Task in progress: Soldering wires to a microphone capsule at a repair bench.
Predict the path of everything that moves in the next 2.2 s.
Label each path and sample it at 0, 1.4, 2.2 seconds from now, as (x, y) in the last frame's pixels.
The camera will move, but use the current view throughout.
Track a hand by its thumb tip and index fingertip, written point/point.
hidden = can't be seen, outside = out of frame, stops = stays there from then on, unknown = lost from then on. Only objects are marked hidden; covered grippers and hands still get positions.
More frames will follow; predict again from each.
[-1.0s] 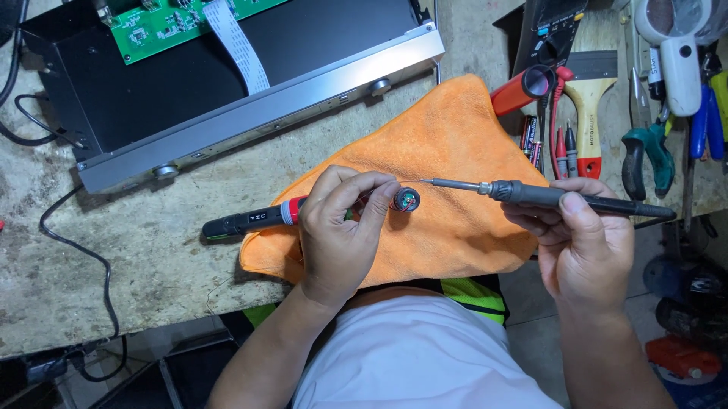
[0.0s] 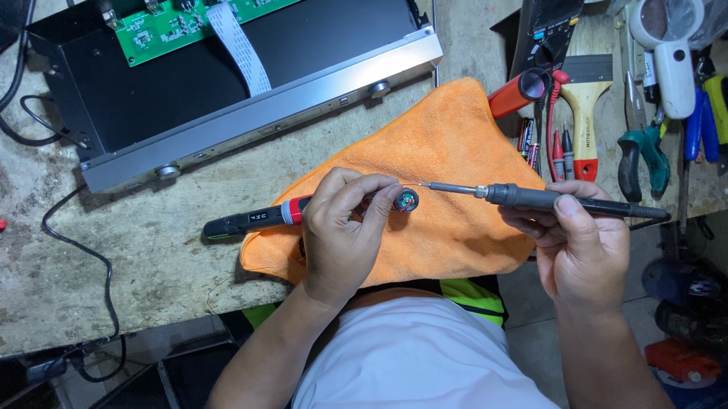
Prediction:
black and grey soldering iron: (544, 200) (562, 248) (532, 272)
thin solder wire: (405, 184) (216, 288) (214, 289)
left hand: (394, 187)/(393, 185) (404, 211)/(404, 208) (408, 210)/(407, 208)
right hand: (563, 202)/(551, 191) (563, 268)/(575, 244) (527, 292)/(536, 274)

